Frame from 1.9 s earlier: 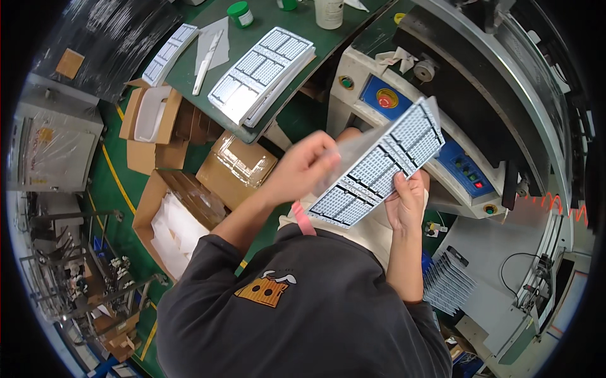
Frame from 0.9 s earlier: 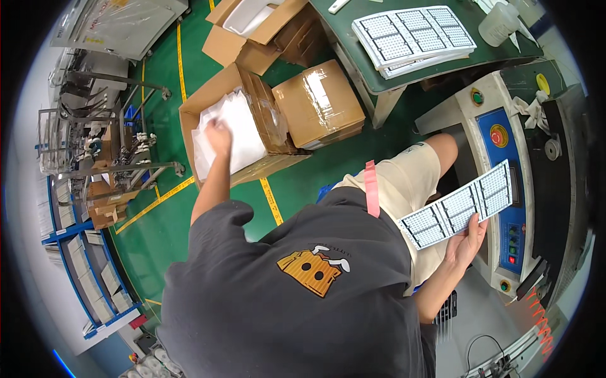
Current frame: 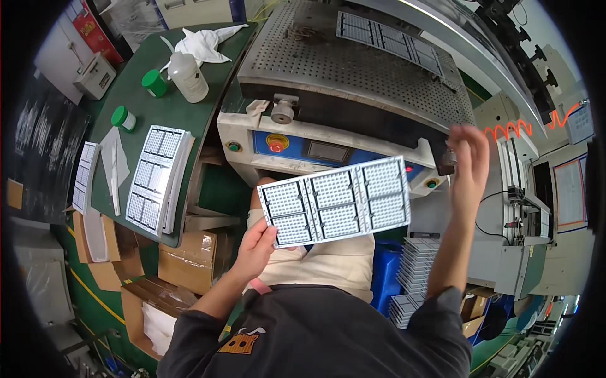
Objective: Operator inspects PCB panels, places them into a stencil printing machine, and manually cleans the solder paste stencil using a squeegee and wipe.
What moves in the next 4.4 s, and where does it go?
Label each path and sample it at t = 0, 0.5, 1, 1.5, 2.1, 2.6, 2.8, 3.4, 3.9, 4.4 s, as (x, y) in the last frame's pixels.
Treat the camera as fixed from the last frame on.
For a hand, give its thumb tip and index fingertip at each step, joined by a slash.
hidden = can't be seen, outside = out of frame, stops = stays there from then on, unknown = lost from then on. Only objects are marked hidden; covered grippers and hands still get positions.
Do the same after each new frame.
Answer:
white PCB panel with black grid: (336, 201) (309, 245) (324, 240) (375, 96) (386, 42) (392, 47) (388, 50) (386, 50) (390, 48) (386, 39)
white PCB panel with black grid: (391, 41) (389, 39) (387, 58) (390, 75) (393, 95) stops
left hand: (273, 228)/(287, 215) (257, 264)/(268, 257) (253, 245)/(269, 240) (278, 104)/(294, 98) (338, 26)/(328, 26) (337, 33)/(321, 37) (337, 33)/(324, 32) (338, 30)/(318, 33) (328, 28)/(316, 7) (279, 212)/(281, 201)
right hand: (459, 143)/(461, 124) (402, 62)/(409, 20) (414, 98)/(413, 45) (461, 102)/(449, 78) (433, 62)/(442, 59) (437, 67)/(444, 70) (436, 72)/(441, 71) (433, 68)/(440, 63) (443, 75)/(452, 75) (406, 144)/(394, 142)

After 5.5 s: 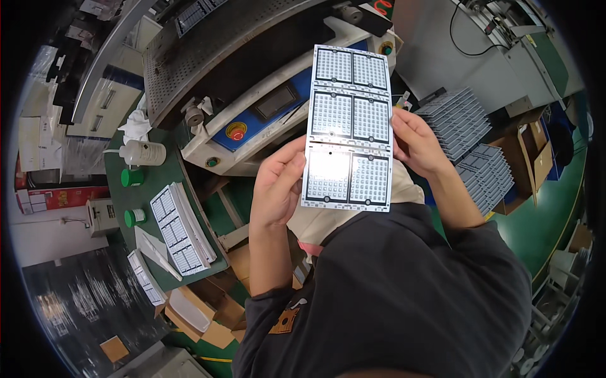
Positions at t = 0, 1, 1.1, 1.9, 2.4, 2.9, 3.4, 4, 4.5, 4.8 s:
white PCB panel with black grid: (350, 121) (503, 158) (497, 156) (467, 141) (478, 148) (478, 148) hidden hidden hidden hidden
white PCB panel with black grid: hidden hidden hidden hidden (486, 168) (501, 173) (465, 124) (428, 104) (488, 41) (494, 5)
left hand: (302, 155)/(317, 134) (332, 169)/(337, 159) (332, 167)/(336, 158) (351, 164)/(351, 157) (345, 167)/(346, 162) (376, 161)/(380, 155) (403, 145)/(414, 133) unknown
right hand: (392, 117)/(370, 116) (499, 159)/(491, 168) (497, 159)/(490, 168) (455, 144)/(455, 149) (476, 162)/(479, 166) (504, 177)/(500, 181) (468, 143)/(459, 148) (444, 159)/(425, 152) (495, 100)/(479, 94) (496, 36)/(490, 39)

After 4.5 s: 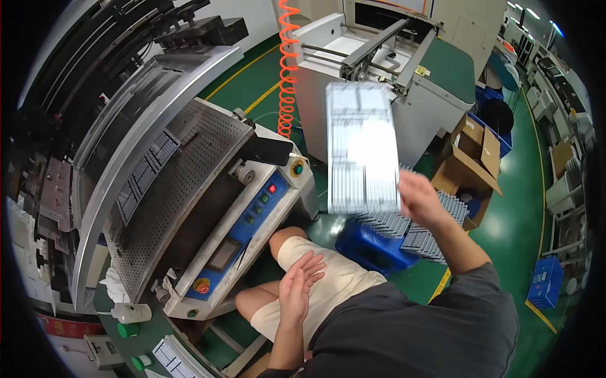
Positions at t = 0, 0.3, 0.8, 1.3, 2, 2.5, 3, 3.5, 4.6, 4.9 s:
white PCB panel with black grid: (362, 148) (370, 81) (371, 79) (381, 74) (407, 40) stops
long white-handled spatula: outside outside outside outside outside outside outside outside (40, 214) (71, 140)
left hand: (300, 267)/(312, 254) (303, 280)/(310, 266) (304, 281)/(310, 269) (310, 276)/(315, 265) (292, 292)/(293, 282) (223, 364)/(219, 355) outside outside (51, 288)/(67, 267) (67, 194)/(92, 186)
right hand: (399, 183)/(383, 185) (383, 103)/(379, 111) (382, 98)/(379, 106) (392, 89)/(387, 94) (298, 270)/(294, 277) (283, 286)/(284, 293) (277, 309)/(279, 312) (270, 308)/(274, 312) (42, 278)/(57, 269) (50, 173)/(64, 184)

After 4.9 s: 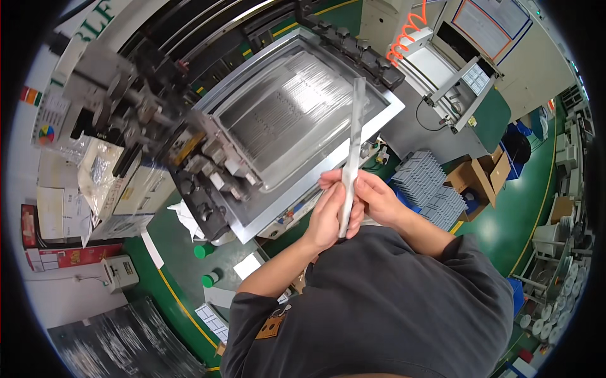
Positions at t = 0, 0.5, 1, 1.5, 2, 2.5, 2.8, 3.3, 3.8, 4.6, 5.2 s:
long white-handled spatula: (353, 159) (346, 83) (328, 64) (321, 67) (306, 66) (282, 76) (268, 85) (249, 103) (287, 69) (333, 72) (336, 75)
left hand: (339, 182)/(358, 181) (393, 180)/(394, 177) (385, 186)/(380, 180) (379, 186)/(379, 185) (385, 186)/(382, 183) (385, 184)/(384, 184) (386, 185)/(384, 184) (381, 183)/(378, 185) stops
right hand: (348, 178)/(327, 174) (355, 95)/(349, 110) (330, 65)/(336, 79) (322, 70)/(336, 80) (320, 70)/(317, 67) (292, 78)/(298, 72) (274, 86)/(281, 79) (249, 99)/(267, 95) (291, 67)/(310, 74) (339, 76)/(354, 80) (342, 80)/(355, 82)

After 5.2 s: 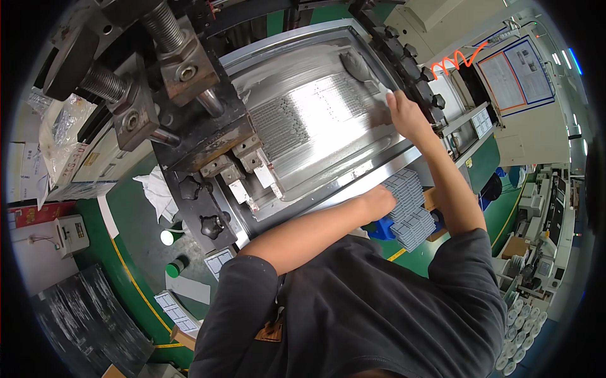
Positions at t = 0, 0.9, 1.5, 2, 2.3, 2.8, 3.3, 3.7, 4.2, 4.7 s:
long white-handled spatula: (381, 87) (372, 87) (380, 99) (399, 125) (437, 111) (424, 104) (366, 133) (335, 144) (333, 149) (349, 134)
right hand: (389, 97)/(397, 101) (381, 104)/(390, 108) (389, 117)/(397, 113) (426, 149)/(426, 140) (464, 124)/(467, 124) (451, 122)/(455, 111) (398, 127)/(398, 116) (364, 137)/(367, 126) (353, 146)/(354, 129) (377, 124)/(387, 112)

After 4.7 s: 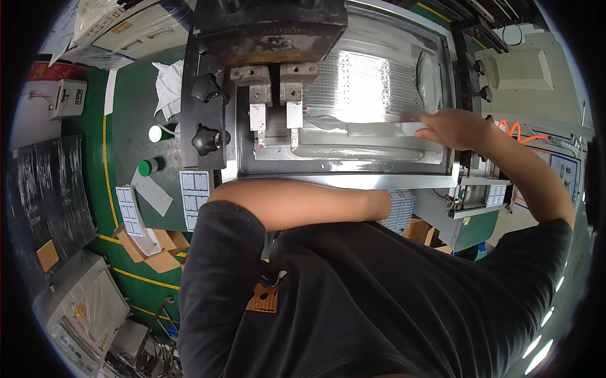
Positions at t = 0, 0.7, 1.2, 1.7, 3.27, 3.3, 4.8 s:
long white-handled spatula: (388, 128) (437, 96) (423, 93) (427, 93) (440, 129) (439, 129) (356, 142)
right hand: (421, 135)/(435, 131) (468, 119)/(471, 131) (458, 107)/(445, 150) (460, 119)/(445, 130) (455, 128)/(459, 107) (454, 130)/(459, 108) (368, 161)/(393, 149)

